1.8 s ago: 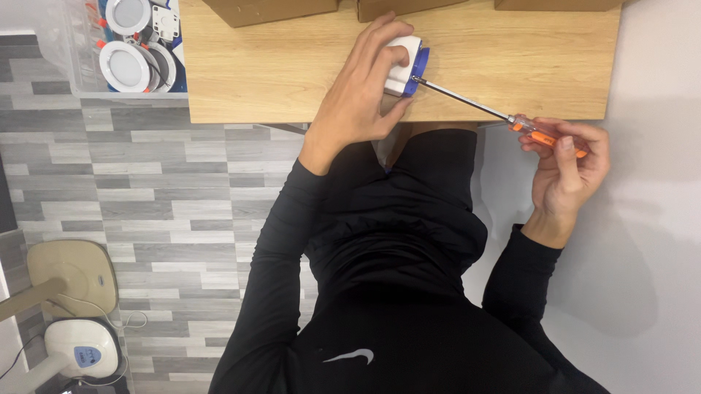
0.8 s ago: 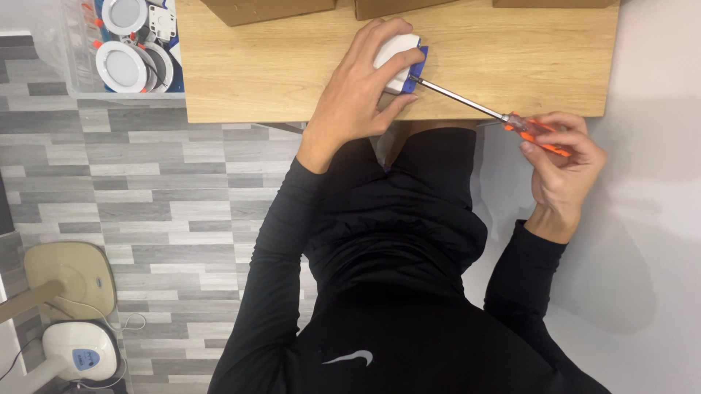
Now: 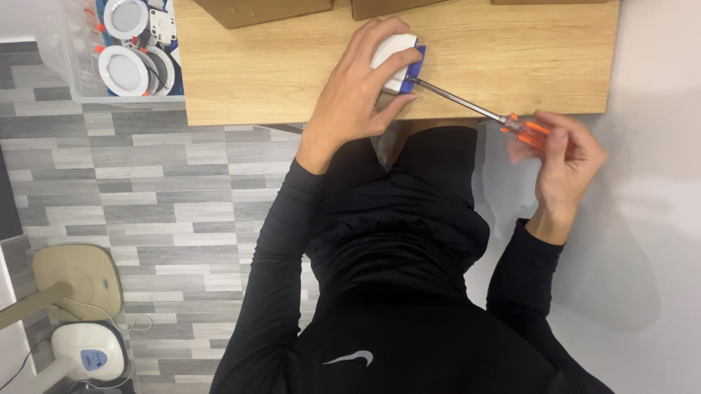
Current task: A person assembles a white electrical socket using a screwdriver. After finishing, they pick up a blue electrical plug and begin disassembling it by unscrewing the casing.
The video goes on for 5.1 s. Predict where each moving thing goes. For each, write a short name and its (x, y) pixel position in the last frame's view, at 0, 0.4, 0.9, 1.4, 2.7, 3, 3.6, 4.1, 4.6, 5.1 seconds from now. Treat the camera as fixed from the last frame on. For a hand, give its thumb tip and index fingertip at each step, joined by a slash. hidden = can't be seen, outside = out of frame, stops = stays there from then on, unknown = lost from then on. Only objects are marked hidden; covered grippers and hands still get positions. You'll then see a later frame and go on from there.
orange-handled screwdriver: (496, 117) (499, 115) (499, 116) (497, 119) (500, 117) (508, 108) (510, 113) (525, 95) (522, 73) (540, 82)
left hand: (417, 92)/(418, 58) (418, 91)/(418, 57) (417, 91)/(419, 59) (416, 92)/(419, 58) (405, 82)/(415, 38) (406, 84)/(417, 39) (414, 80)/(418, 41) (377, 25)/(378, 21) (362, 36)/(350, 19) (412, 78)/(400, 21)
right hand: (558, 126)/(538, 118) (532, 137)/(548, 130) (532, 135)/(544, 132) (544, 130)/(542, 125) (543, 125)/(547, 122) (536, 129)/(562, 119) (534, 135)/(552, 133) (552, 119)/(569, 119) (552, 99)/(567, 96) (588, 104)/(598, 100)

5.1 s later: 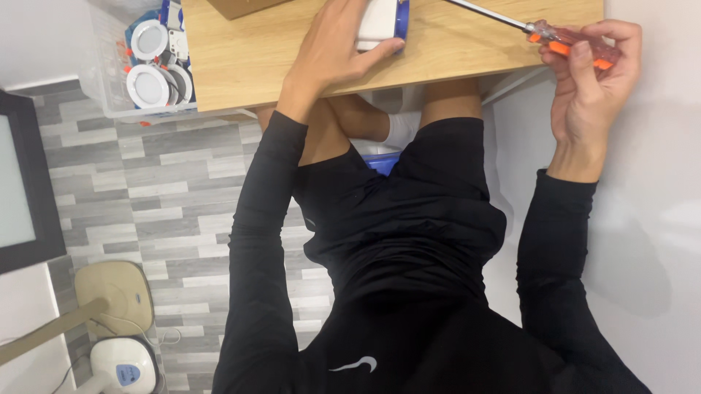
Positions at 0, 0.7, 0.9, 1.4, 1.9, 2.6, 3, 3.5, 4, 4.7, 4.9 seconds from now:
orange-handled screwdriver: (526, 26) (517, 52) (516, 48) (513, 46) (507, 50) (506, 45) (509, 29) (513, 42) (509, 53) (509, 53) (510, 40)
white socket housing: (377, 22) (386, 31) (387, 25) (383, 17) (383, 17) (381, 9) (383, 1) outside (384, 0) stops
blue socket cover with black insert: (402, 21) (409, 23) (409, 19) (411, 17) (412, 19) (411, 7) outside outside stops
left hand: (398, 41)/outside (405, 44)/(399, 16) (406, 40)/(408, 11) (408, 38)/(417, 12) (407, 39)/(419, 14) (408, 31)/(417, 7) (410, 22)/outside (407, 19)/outside (400, 26)/outside (396, 25)/(414, 2) (396, 24)/(415, 3)
right hand: (577, 38)/(589, 36) (578, 51)/(587, 50) (574, 47)/(585, 47) (566, 34)/(567, 52) (564, 51)/(555, 45) (569, 19)/(556, 36) (539, 38)/(567, 2) (554, 39)/(570, 28) (559, 42)/(567, 41) (556, 43)/(571, 39) (556, 49)/(580, 18)

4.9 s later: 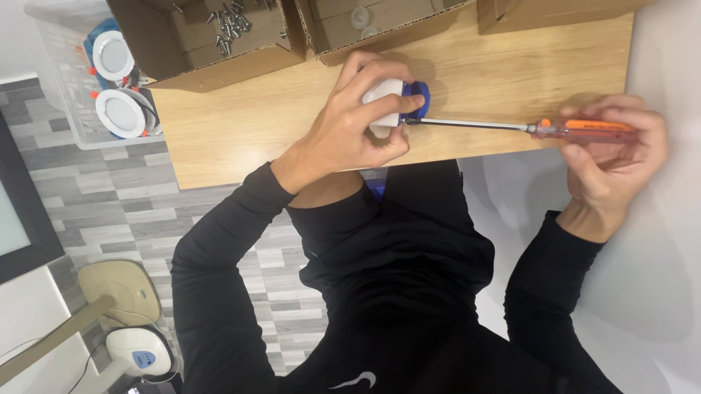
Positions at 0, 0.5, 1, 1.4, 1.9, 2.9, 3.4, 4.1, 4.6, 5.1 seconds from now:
orange-handled screwdriver: (521, 127) (521, 129) (517, 130) (526, 132) (532, 132) (545, 112) (533, 128) (526, 135) (521, 134) (518, 136)
white socket housing: (383, 103) (385, 103) (383, 102) (386, 102) (387, 110) (387, 109) (385, 112) (383, 120) stops
blue socket cover with black insert: (416, 101) (419, 102) (418, 103) (415, 104) (419, 114) (413, 111) (411, 107) (408, 114) stops
left hand: (397, 119)/(418, 107) (400, 119)/(419, 106) (400, 119)/(418, 107) (413, 114)/(410, 106) (329, 68)/(329, 66) (423, 131)/(394, 74) (421, 131)/(399, 101) (415, 138)/(406, 118) (414, 139)/(411, 118) (414, 135)/(413, 118)
right hand: (571, 152)/(600, 115) (564, 142)/(593, 124) (572, 140)/(580, 134) (582, 150)/(592, 144) (595, 156)/(600, 148) (625, 135)/(628, 127) (622, 134)/(616, 131) (609, 134)/(605, 133) (601, 129)/(589, 131) (569, 143)/(590, 135)

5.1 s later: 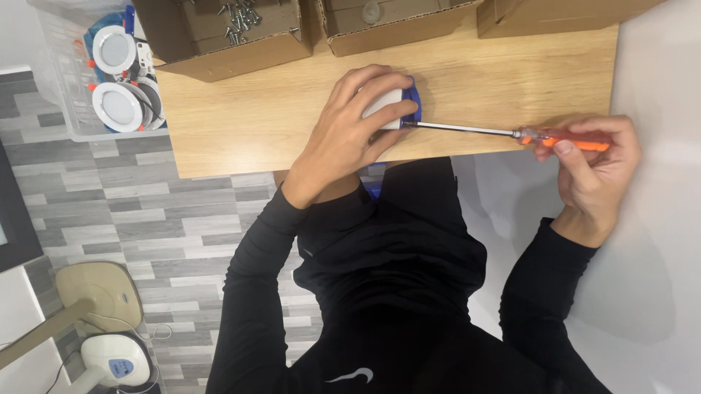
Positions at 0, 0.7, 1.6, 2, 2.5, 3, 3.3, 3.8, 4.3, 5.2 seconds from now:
left hand: (413, 126)/(413, 109) (412, 125)/(413, 108) (411, 125)/(411, 109) (411, 125)/(410, 111) (398, 127)/(408, 114) stops
right hand: (559, 140)/(578, 133) (554, 140)/(569, 129) (543, 148)/(572, 134) (557, 135)/(565, 132) (570, 130)/(557, 125) (554, 141)/(567, 120) (561, 132)/(567, 123) (575, 117)/(567, 121) (589, 126)/(572, 111) (561, 135)/(587, 121)

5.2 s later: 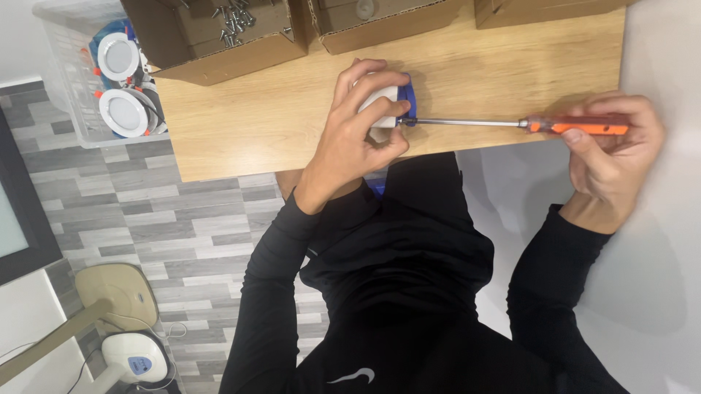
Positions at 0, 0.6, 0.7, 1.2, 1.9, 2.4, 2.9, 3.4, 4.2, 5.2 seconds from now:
orange-handled screwdriver: (518, 124) (525, 125) (531, 127) (540, 119) (517, 89) (506, 86) (509, 80) (525, 85) (577, 88) (492, 56)
white socket housing: (379, 106) (378, 107) (380, 107) (381, 107) (383, 105) (385, 112) (406, 107) (404, 109) (413, 95) (413, 95)
blue socket cover with black insert: (407, 101) (406, 102) (408, 104) (409, 103) (414, 105) (407, 110) (417, 100) (416, 104) (561, 66) hidden
left hand: (395, 122)/(401, 115) (401, 119)/(401, 115) (406, 118)/(402, 115) (403, 112)/(401, 110) (333, 71)/(308, 87) (412, 141)/(414, 86) (432, 141)/(439, 65) (431, 144)/(442, 71) (542, 117)/(589, 39) unknown
right hand: (565, 127)/(593, 112) (590, 128)/(602, 123) (595, 131)/(606, 127) (607, 125)/(618, 126) (561, 97)/(570, 100) (530, 101)/(536, 108) (529, 100)/(532, 106) (518, 102)/(528, 102) (582, 53)/(573, 50) (467, 72)/(478, 53)

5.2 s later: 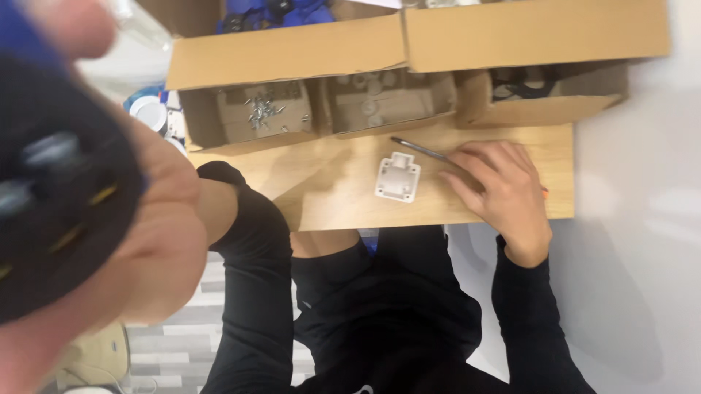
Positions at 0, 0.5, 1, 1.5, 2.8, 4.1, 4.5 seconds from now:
orange-handled screwdriver: (460, 166) (463, 170) (459, 141) (448, 61) (454, 60) (463, 60) (420, 91)
blue socket cover with black insert: hidden hidden hidden (147, 59) (148, 46) (161, 43) (178, 73)
right hand: (443, 171)/(451, 158) (474, 171)/(469, 164) unknown

